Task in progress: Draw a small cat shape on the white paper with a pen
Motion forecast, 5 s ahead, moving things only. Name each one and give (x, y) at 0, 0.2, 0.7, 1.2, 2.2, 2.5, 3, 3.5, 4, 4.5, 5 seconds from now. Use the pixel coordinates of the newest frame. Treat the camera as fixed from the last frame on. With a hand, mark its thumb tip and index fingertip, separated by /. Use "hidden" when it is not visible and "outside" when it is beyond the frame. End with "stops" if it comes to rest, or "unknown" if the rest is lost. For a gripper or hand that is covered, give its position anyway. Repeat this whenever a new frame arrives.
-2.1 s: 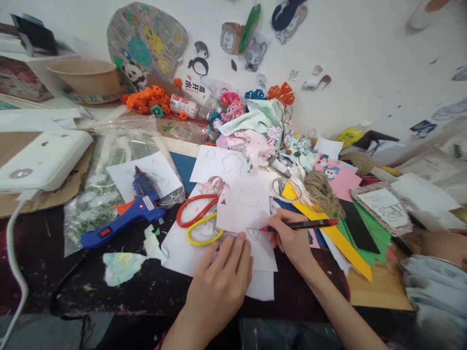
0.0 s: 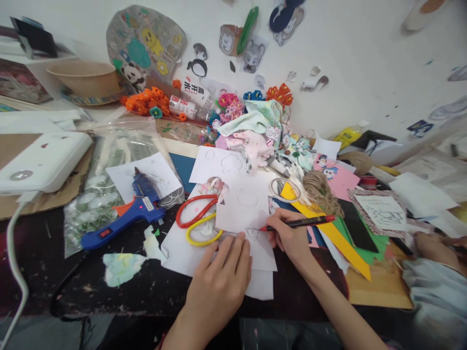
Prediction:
red and black pen: (298, 224) (303, 224) (304, 225) (300, 218) (362, 222) (383, 223) (314, 286) (276, 291) (289, 286) (347, 306) (333, 293)
left hand: (248, 258)/(251, 242) (250, 258)/(251, 243) (250, 258)/(251, 242) (249, 258)/(250, 243) (245, 256)/(253, 243) (246, 258)/(253, 243) (243, 256)/(252, 240) (243, 256)/(252, 233) (244, 260)/(253, 241) (237, 273)/(256, 272) (201, 267)/(222, 262)
right hand: (266, 219)/(273, 232) (269, 215)/(276, 230) (270, 205)/(273, 216) (263, 204)/(273, 221) unknown

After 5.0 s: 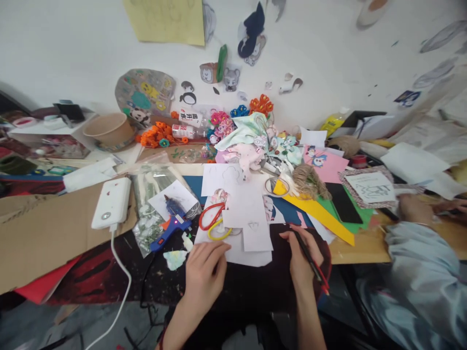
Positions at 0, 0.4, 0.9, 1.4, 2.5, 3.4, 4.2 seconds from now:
red and black pen: (308, 257) (269, 245) (235, 238) (238, 237) (242, 251) stops
left hand: (221, 252)/(233, 248) (269, 257)/(267, 256) (249, 230)/(249, 233) (250, 230)/(251, 233) (252, 236)/(255, 233) stops
right hand: (291, 234)/(292, 228) (272, 232)/(262, 219) (255, 238)/(252, 211) stops

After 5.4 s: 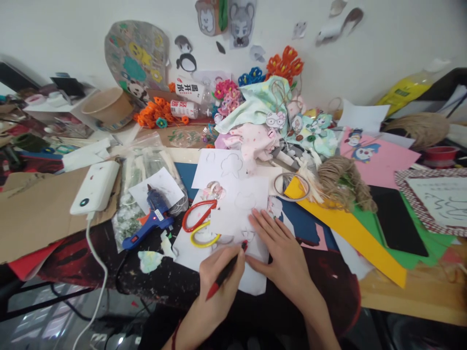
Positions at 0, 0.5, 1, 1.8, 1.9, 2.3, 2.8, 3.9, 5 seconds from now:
red and black pen: (226, 271) (234, 279) (235, 275) (241, 278) (236, 277) (229, 277) (234, 273) (234, 277) (242, 267)
left hand: (241, 257)/(245, 253) (248, 270)/(251, 256) (252, 263)/(257, 253) (251, 272)/(259, 259) (250, 271)/(258, 258) (248, 266)/(253, 254) (246, 267)/(251, 254) (248, 263)/(253, 253) (254, 261)/(259, 253)

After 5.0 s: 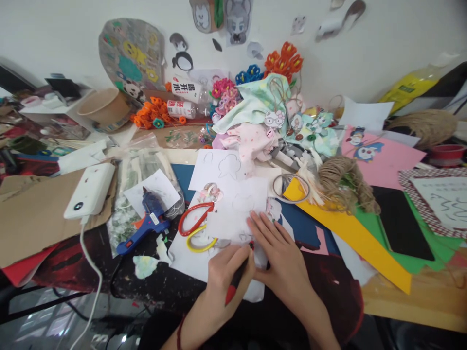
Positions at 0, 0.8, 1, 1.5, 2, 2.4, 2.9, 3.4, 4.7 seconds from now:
red and black pen: (239, 274) (255, 341) outside (289, 233) (284, 216) (284, 216) (289, 221) (296, 228) (278, 227)
left hand: (251, 267)/(257, 260) (266, 346)/outside (264, 341)/(259, 328) (240, 269)/(245, 247) (274, 337)/(271, 269) outside/(278, 277) (253, 287)/(252, 252) (240, 267)/(242, 245) (241, 264)/(243, 243)
right hand: (251, 256)/(247, 222) (269, 300)/(247, 295) (291, 299)/(281, 294) (254, 214)/(258, 206) (253, 199)/(252, 204) (253, 200)/(252, 204) (256, 203)/(258, 203) (254, 212)/(263, 229) (245, 220)/(257, 235)

